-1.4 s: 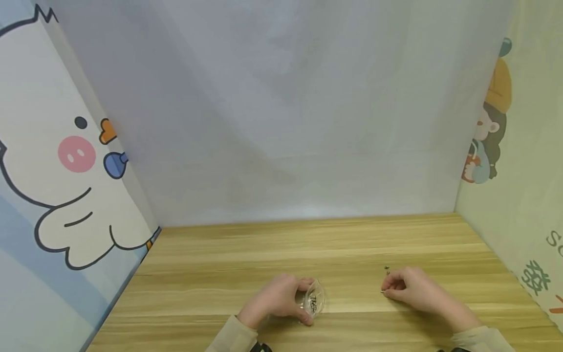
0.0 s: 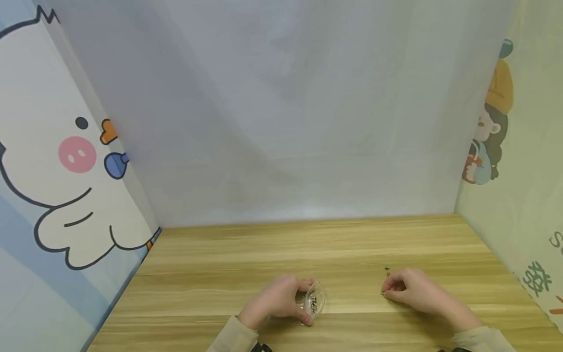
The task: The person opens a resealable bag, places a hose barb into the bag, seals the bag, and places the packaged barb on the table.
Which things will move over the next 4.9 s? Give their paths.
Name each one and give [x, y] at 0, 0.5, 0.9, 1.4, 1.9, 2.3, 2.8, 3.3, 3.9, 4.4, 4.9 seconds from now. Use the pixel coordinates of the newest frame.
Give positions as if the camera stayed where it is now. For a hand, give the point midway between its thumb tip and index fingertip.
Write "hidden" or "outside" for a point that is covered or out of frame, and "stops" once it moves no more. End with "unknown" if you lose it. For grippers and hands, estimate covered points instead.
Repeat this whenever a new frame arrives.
small dark screw: [383, 292] [377, 294] [367, 296] [357, 298] [351, 293] [347, 293] [334, 293] [321, 293] hidden hidden hidden
right hand: [374, 288] [368, 290] [359, 293] [351, 293] [344, 289] [340, 288] [329, 288] [316, 287] [315, 283] [316, 284] [321, 282]

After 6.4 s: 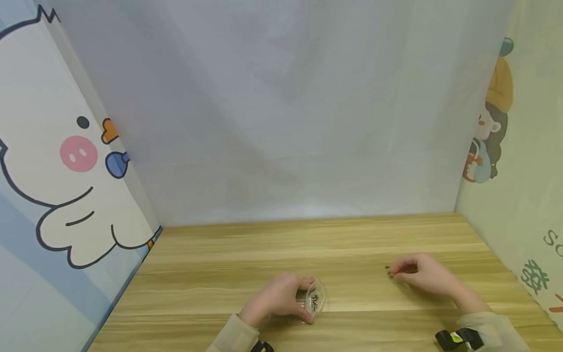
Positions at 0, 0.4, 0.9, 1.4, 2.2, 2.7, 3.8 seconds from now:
small dark screw: [391, 277] [391, 277] [391, 278] [391, 277] [390, 278] [390, 280] [369, 292]
right hand: [382, 270] [381, 273] [381, 274] [380, 274] [380, 275] [380, 275] [360, 286]

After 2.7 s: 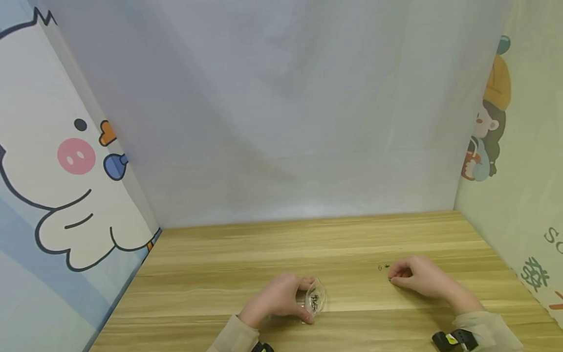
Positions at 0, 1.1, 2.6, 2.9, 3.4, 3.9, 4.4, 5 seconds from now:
small dark screw: [390, 279] [369, 291] [322, 296] [320, 293] hidden hidden hidden hidden
right hand: [380, 275] [360, 285] [316, 291] [314, 287] [314, 283] [315, 281] [315, 282] [327, 271]

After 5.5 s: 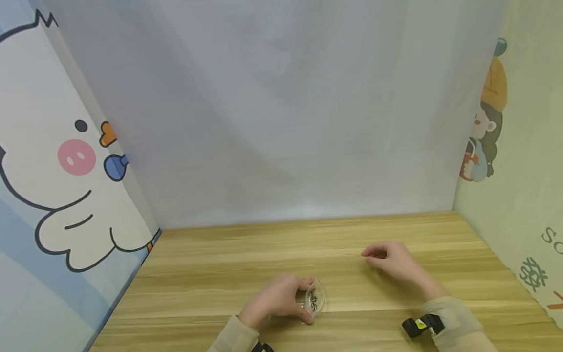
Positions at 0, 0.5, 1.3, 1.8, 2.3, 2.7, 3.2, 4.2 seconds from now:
small dark screw: [386, 267] [386, 267] [386, 267] [384, 266] [385, 265] [385, 262] [372, 259] [339, 277]
right hand: [355, 252] [382, 249] [375, 261] [374, 262] [375, 261] [375, 257] [363, 256] [334, 272]

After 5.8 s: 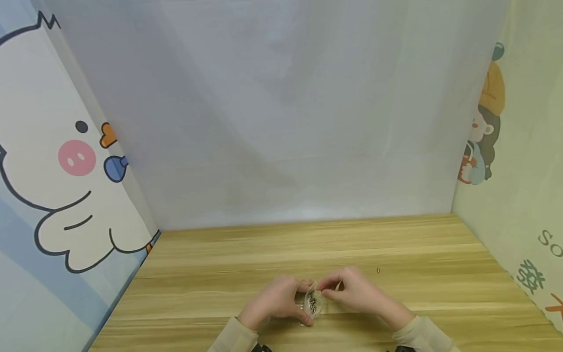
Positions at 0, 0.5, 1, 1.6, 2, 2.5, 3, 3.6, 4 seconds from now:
right hand: [314, 285] [316, 284] [319, 282] [350, 263] [367, 258] [369, 262] stops

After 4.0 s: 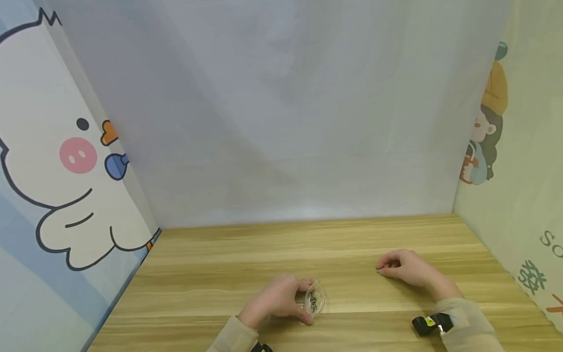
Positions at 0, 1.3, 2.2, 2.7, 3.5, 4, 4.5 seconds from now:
small metal ring washer: [378, 271] [373, 274] [344, 280] [336, 284] [326, 292] [324, 293] [321, 294]
right hand: [369, 265] [365, 269] [339, 276] [331, 280] [322, 287] [319, 287] [317, 289]

